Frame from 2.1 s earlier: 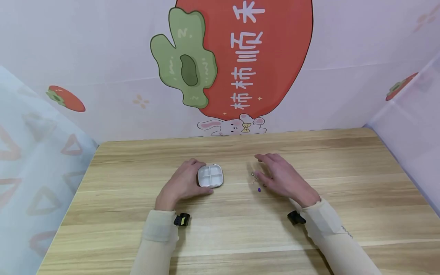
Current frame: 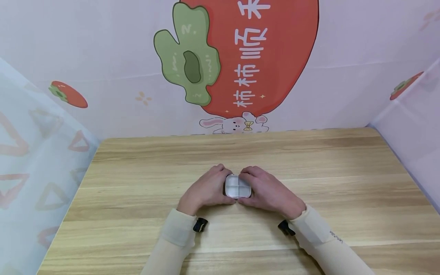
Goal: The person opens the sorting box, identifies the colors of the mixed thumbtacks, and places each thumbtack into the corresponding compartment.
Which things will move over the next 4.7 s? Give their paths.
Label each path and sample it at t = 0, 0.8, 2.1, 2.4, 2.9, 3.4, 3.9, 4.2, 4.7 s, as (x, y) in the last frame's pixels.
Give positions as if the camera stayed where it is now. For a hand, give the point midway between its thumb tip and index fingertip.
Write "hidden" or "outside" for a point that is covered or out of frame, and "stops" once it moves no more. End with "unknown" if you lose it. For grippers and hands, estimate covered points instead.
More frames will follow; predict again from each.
right hand: (236, 190) (235, 191) (236, 190) (236, 190) (235, 188) (235, 185) (238, 184) (243, 185) (243, 181)

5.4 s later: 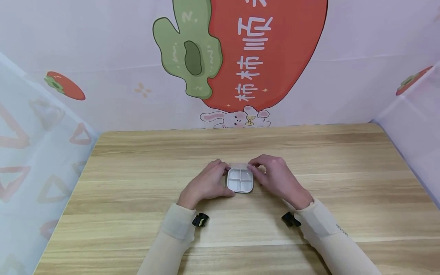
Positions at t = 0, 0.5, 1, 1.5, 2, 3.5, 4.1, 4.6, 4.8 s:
white four-compartment sorting box with clear lid: (240, 180) (241, 181) (241, 181) (241, 181) (241, 182) (239, 179) (234, 173) stops
left hand: (230, 183) (231, 184) (232, 184) (232, 185) (229, 183) (232, 181) (227, 175) stops
right hand: (245, 169) (247, 164) (247, 165) (248, 164) (249, 166) (263, 173) (262, 183) stops

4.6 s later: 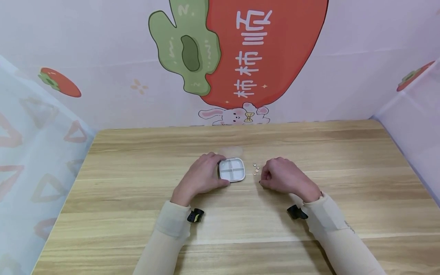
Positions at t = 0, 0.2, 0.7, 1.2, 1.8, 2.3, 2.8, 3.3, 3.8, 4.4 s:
white four-compartment sorting box with clear lid: (232, 170) (232, 169) (232, 170) (232, 170) (232, 169) (233, 170) (237, 174) (240, 177) stops
purple thumbtack: (260, 182) (260, 181) (255, 164) (255, 161) (254, 161) (252, 162) (244, 168) (240, 172) stops
left hand: (224, 172) (224, 172) (223, 173) (223, 173) (223, 172) (224, 173) (228, 177) (232, 181) stops
right hand: (260, 184) (260, 182) (255, 168) (255, 164) (254, 164) (251, 165) (244, 171) (239, 175) stops

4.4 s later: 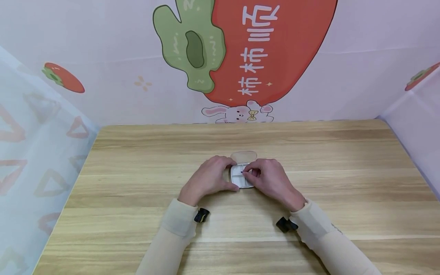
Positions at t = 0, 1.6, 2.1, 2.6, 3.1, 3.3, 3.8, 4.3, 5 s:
purple thumbtack: (271, 176) (271, 176) (271, 176) (271, 176) (270, 175) (270, 175) (269, 175) (264, 169) (256, 165)
right hand: (241, 175) (249, 170) (257, 168) (266, 170) (269, 175) (270, 176) (270, 176) (264, 170) (254, 167)

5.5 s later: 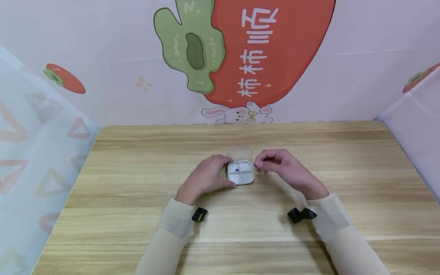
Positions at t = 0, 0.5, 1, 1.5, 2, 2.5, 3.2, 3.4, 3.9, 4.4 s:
purple thumbtack: (255, 164) (256, 164) (247, 167) (245, 169) stops
right hand: (254, 165) (255, 165) (248, 169) (245, 171) stops

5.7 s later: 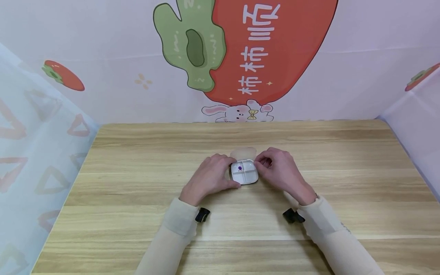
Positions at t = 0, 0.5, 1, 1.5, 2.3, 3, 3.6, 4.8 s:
right hand: (253, 165) (263, 160) (267, 164) (269, 168) (269, 170) (269, 171) (267, 170) (263, 167)

